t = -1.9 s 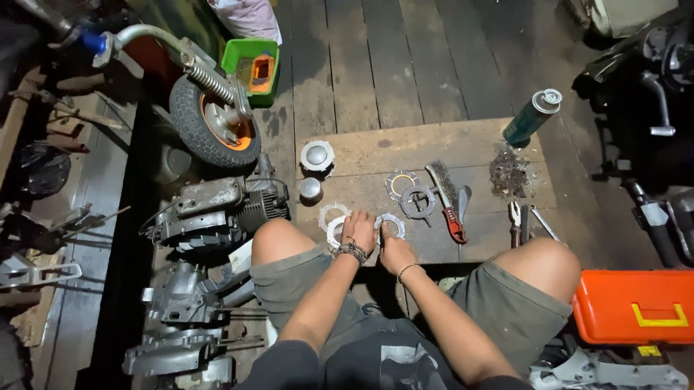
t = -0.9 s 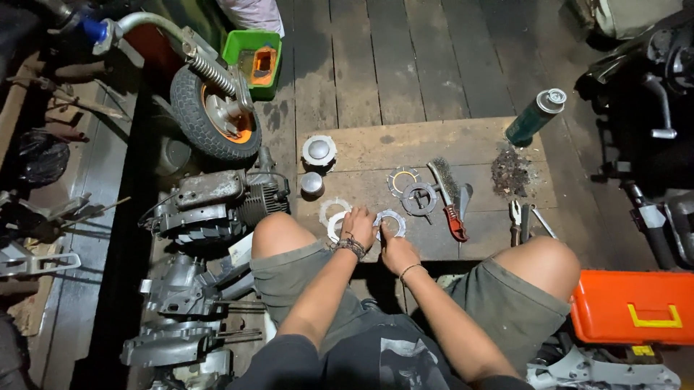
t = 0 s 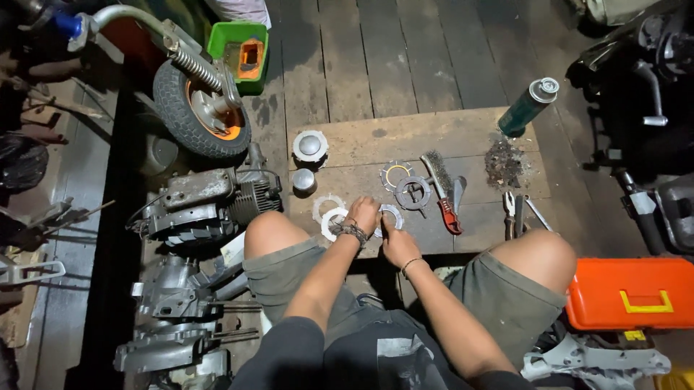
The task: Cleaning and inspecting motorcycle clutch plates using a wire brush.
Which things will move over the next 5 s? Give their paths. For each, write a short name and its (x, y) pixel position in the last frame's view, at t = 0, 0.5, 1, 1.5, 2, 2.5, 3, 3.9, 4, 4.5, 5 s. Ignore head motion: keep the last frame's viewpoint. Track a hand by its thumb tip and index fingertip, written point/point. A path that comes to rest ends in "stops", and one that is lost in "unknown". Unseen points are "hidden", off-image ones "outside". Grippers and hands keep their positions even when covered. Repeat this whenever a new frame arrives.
right hand: (386, 240)/(385, 218) (384, 242)/(383, 218) (384, 239)/(381, 215) (385, 242)/(383, 218) (386, 241)/(383, 217) (386, 241)/(384, 217) (383, 241)/(383, 217) (382, 239)/(384, 215) (382, 238)/(383, 214) (386, 235)/(388, 211) (388, 227)/(391, 203)

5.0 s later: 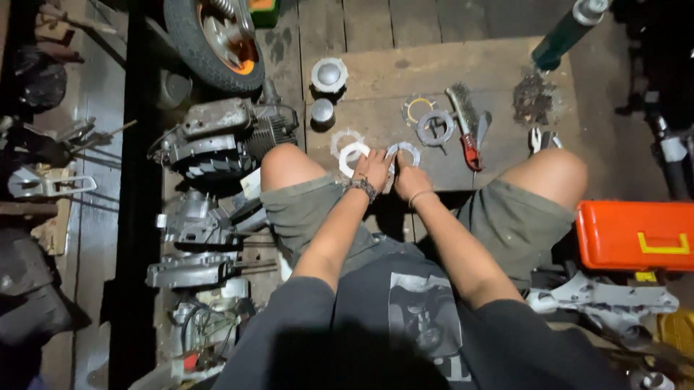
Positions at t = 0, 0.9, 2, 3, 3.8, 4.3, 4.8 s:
grey metal clutch plate: (403, 157) (396, 170) (395, 167) (383, 167) (375, 100) (386, 93) (392, 88)
thin dark metal scraper tool: (397, 158) (389, 167) (387, 167) (399, 154) (420, 146) (418, 137) (419, 145)
left hand: (388, 173)/(390, 154) (384, 170)/(386, 161) (383, 167)/(381, 163) (386, 159)/(375, 152) (361, 93)/(359, 88) (370, 89)/(369, 87) (373, 82)/(372, 79)
right hand: (397, 177)/(401, 152) (389, 188)/(391, 163) (390, 188)/(391, 167) (402, 173)/(403, 148) (416, 163)/(427, 146) (417, 163)/(422, 137) (417, 168)/(423, 143)

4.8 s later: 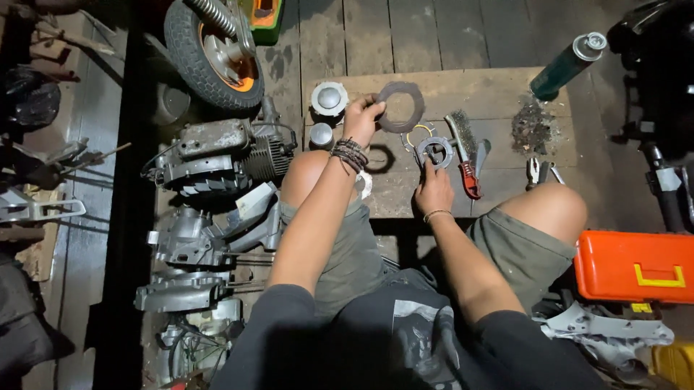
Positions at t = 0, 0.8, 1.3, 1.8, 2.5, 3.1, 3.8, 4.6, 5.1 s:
grey metal clutch plate: (399, 107) (405, 108) (413, 113) (417, 120) (390, 108) (398, 109) (404, 135) (389, 172) (391, 167)
thin dark metal scraper tool: (424, 164) (458, 115) (451, 92) (453, 91) (445, 114) (435, 114) (442, 120) (411, 163) (412, 168)
left hand: (381, 101)/(380, 98) (387, 104)/(387, 101) (396, 107)/(395, 103) (400, 108)/(403, 110) (370, 93)/(374, 94) (378, 94)/(382, 101) (401, 124)/(384, 112) (389, 192)/(391, 155) (392, 198)/(402, 167)
right hand: (422, 186)/(428, 162) (451, 133)/(462, 105) (448, 114)/(451, 104) (449, 118)/(449, 103) (455, 118)/(454, 131) (446, 119)/(439, 137) (430, 135)/(429, 141) (416, 174)/(411, 160) (414, 182)/(412, 170)

